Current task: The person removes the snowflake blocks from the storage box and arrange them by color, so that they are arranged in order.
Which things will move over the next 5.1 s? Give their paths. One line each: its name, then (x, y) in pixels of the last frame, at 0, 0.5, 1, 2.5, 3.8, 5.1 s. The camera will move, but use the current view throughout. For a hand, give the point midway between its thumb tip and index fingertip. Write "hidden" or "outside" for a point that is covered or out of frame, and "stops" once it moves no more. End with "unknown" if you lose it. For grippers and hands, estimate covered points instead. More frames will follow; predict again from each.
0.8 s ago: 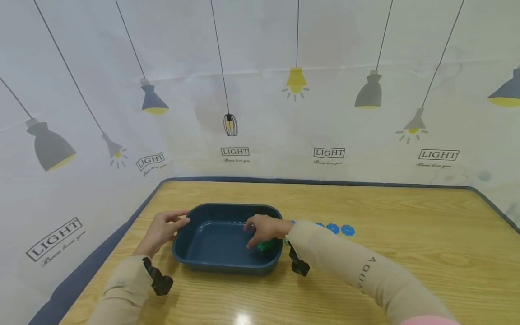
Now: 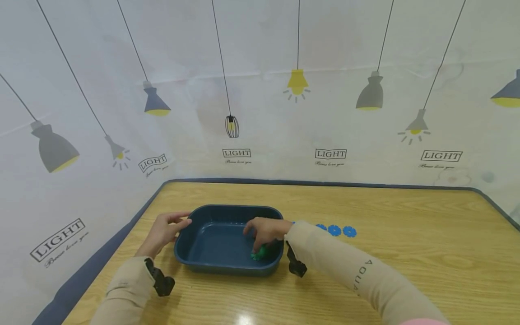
green snowflake block: (258, 254) (243, 262) (240, 261) (240, 249) (279, 221) (340, 245)
right hand: (249, 240) (246, 253) (245, 255) (243, 243) (281, 214) (337, 235)

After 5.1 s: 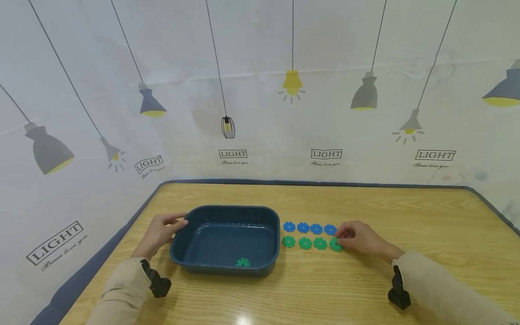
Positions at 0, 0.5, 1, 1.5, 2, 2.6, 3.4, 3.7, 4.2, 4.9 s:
green snowflake block: (243, 264) (243, 264) (243, 264) (243, 264) (243, 264) (243, 264) (239, 263) (239, 262) (236, 260) (235, 252)
right hand: (333, 235) (333, 237) (331, 225) (289, 225) (251, 223) (233, 245) (239, 256) (240, 258) (238, 255) (236, 245)

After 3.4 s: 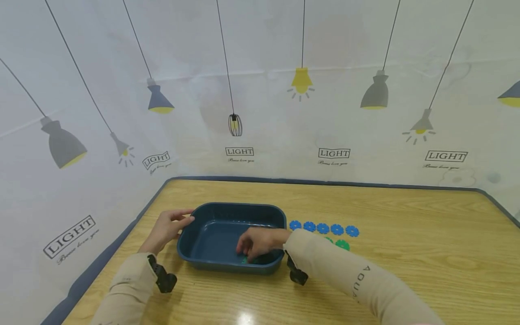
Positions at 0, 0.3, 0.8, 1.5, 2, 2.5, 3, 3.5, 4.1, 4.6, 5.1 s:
green snowflake block: (245, 261) (245, 260) (242, 258) (241, 250) (241, 249) (240, 245) (247, 238) (280, 231) (334, 232) (357, 242) (358, 244)
right hand: (245, 254) (246, 256) (244, 253) (242, 243) (243, 245) (243, 239) (248, 231) (280, 223) (332, 225) (351, 231) (353, 235)

